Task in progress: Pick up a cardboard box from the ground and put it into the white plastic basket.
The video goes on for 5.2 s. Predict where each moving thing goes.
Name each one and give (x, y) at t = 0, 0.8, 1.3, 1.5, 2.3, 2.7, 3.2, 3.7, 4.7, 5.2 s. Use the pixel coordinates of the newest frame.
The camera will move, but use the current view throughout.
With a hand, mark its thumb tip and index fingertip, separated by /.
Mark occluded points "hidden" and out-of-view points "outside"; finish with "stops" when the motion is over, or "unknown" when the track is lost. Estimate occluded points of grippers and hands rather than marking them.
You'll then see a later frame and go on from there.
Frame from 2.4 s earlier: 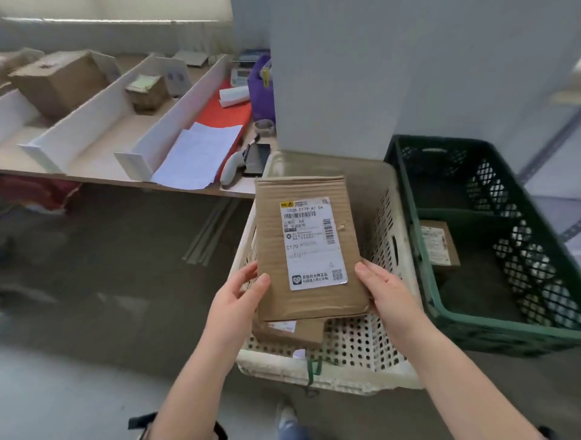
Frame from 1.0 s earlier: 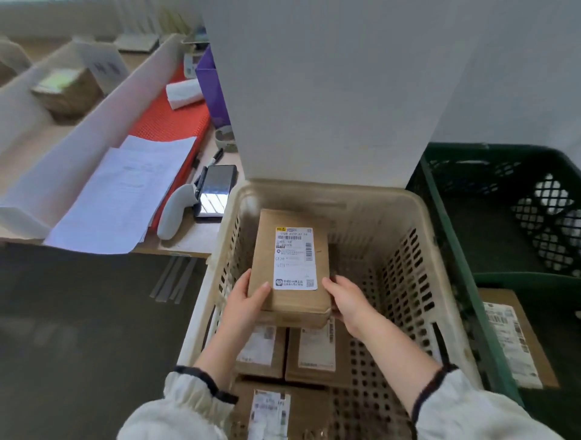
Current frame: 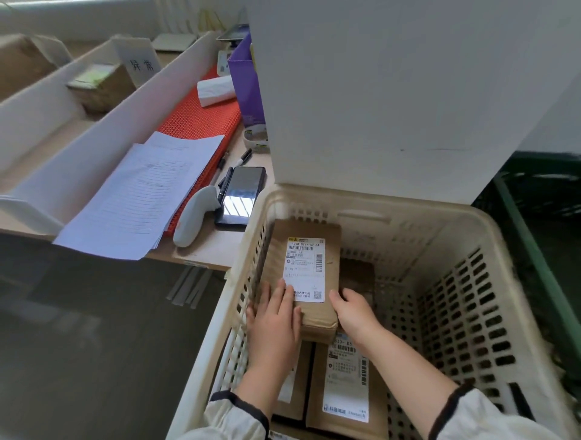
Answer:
left hand: (298, 305)/(292, 290) (285, 414)/(275, 363) outside unknown
right hand: (331, 289)/(328, 290) (369, 430)/(374, 386) outside unknown

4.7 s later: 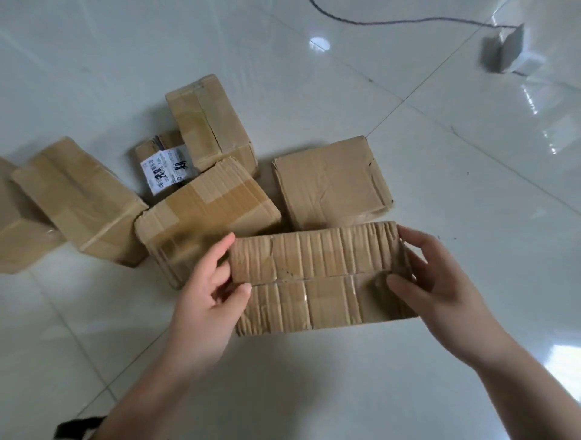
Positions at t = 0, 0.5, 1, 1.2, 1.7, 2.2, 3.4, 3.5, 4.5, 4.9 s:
creased cardboard box with torn label: (320, 279) (322, 313) (311, 302) (308, 289) (296, 309) (304, 285) hidden hidden hidden hidden
left hand: (248, 284)/(240, 233) (262, 361)/(252, 319) (241, 347)/(241, 315) (232, 285)/(215, 308) (264, 327)/(247, 291) (267, 306)/(254, 264) unknown
right hand: (387, 277)/(385, 233) (389, 353)/(409, 317) (431, 299)/(410, 306) (371, 263)/(364, 270) (340, 317)/(328, 303) (361, 299)/(343, 286) unknown

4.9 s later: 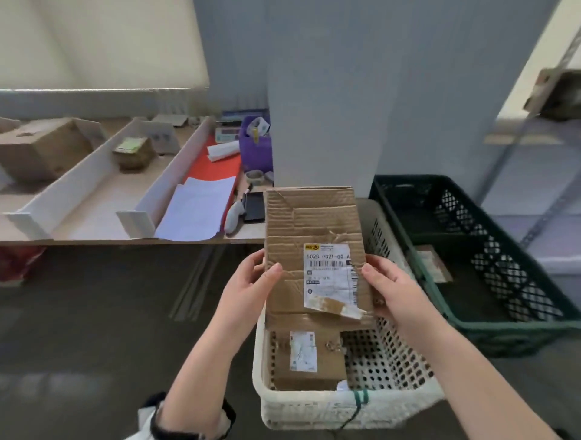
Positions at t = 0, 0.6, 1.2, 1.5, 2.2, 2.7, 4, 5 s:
creased cardboard box with torn label: (317, 259) (358, 272) (301, 291) (296, 293) (296, 290) (298, 285) hidden hidden
left hand: (280, 260)/(276, 245) (339, 279)/(338, 267) (287, 299)/(277, 290) (289, 316)/(285, 304) (294, 312)/(285, 298) (301, 303)/(291, 287) unknown
right hand: (361, 264)/(352, 259) (384, 272)/(380, 271) (321, 296)/(322, 297) (316, 298)/(317, 298) (315, 292)/(315, 294) (324, 282)/(326, 284) unknown

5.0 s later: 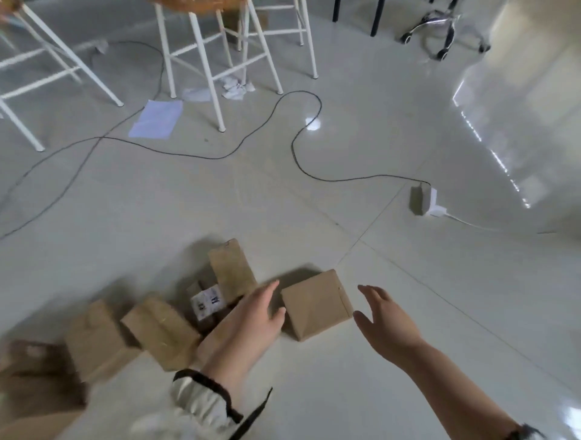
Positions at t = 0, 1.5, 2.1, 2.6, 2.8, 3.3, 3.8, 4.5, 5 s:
cardboard box with blue-marked scribbled label: (316, 304) (321, 322) (317, 332) (312, 330) (312, 327) (306, 330) (324, 303) hidden hidden
left hand: (283, 304)/(275, 276) (296, 323)/(288, 303) (290, 372)/(285, 347) (272, 318)/(274, 311) (292, 336)/(279, 343) (282, 323)/(277, 328) (283, 292)/(283, 302) unknown
right hand: (356, 307)/(357, 280) (347, 331)/(346, 328) (338, 362)/(345, 358) (359, 357)/(353, 359) (342, 320)/(338, 325) (324, 344)/(321, 341) (359, 326)/(364, 345) unknown

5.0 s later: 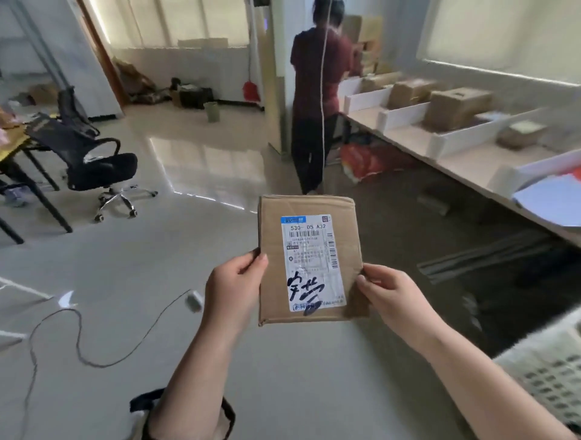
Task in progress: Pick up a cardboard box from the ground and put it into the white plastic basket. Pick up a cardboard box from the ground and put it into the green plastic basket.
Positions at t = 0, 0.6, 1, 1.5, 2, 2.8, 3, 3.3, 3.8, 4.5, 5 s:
cardboard box with blue-marked scribbled label: (311, 259) outside outside outside outside outside outside outside outside outside outside
left hand: (263, 253)/(276, 261) outside outside outside outside outside outside outside outside outside outside
right hand: (355, 274)/(337, 273) outside outside outside outside outside outside outside outside outside outside

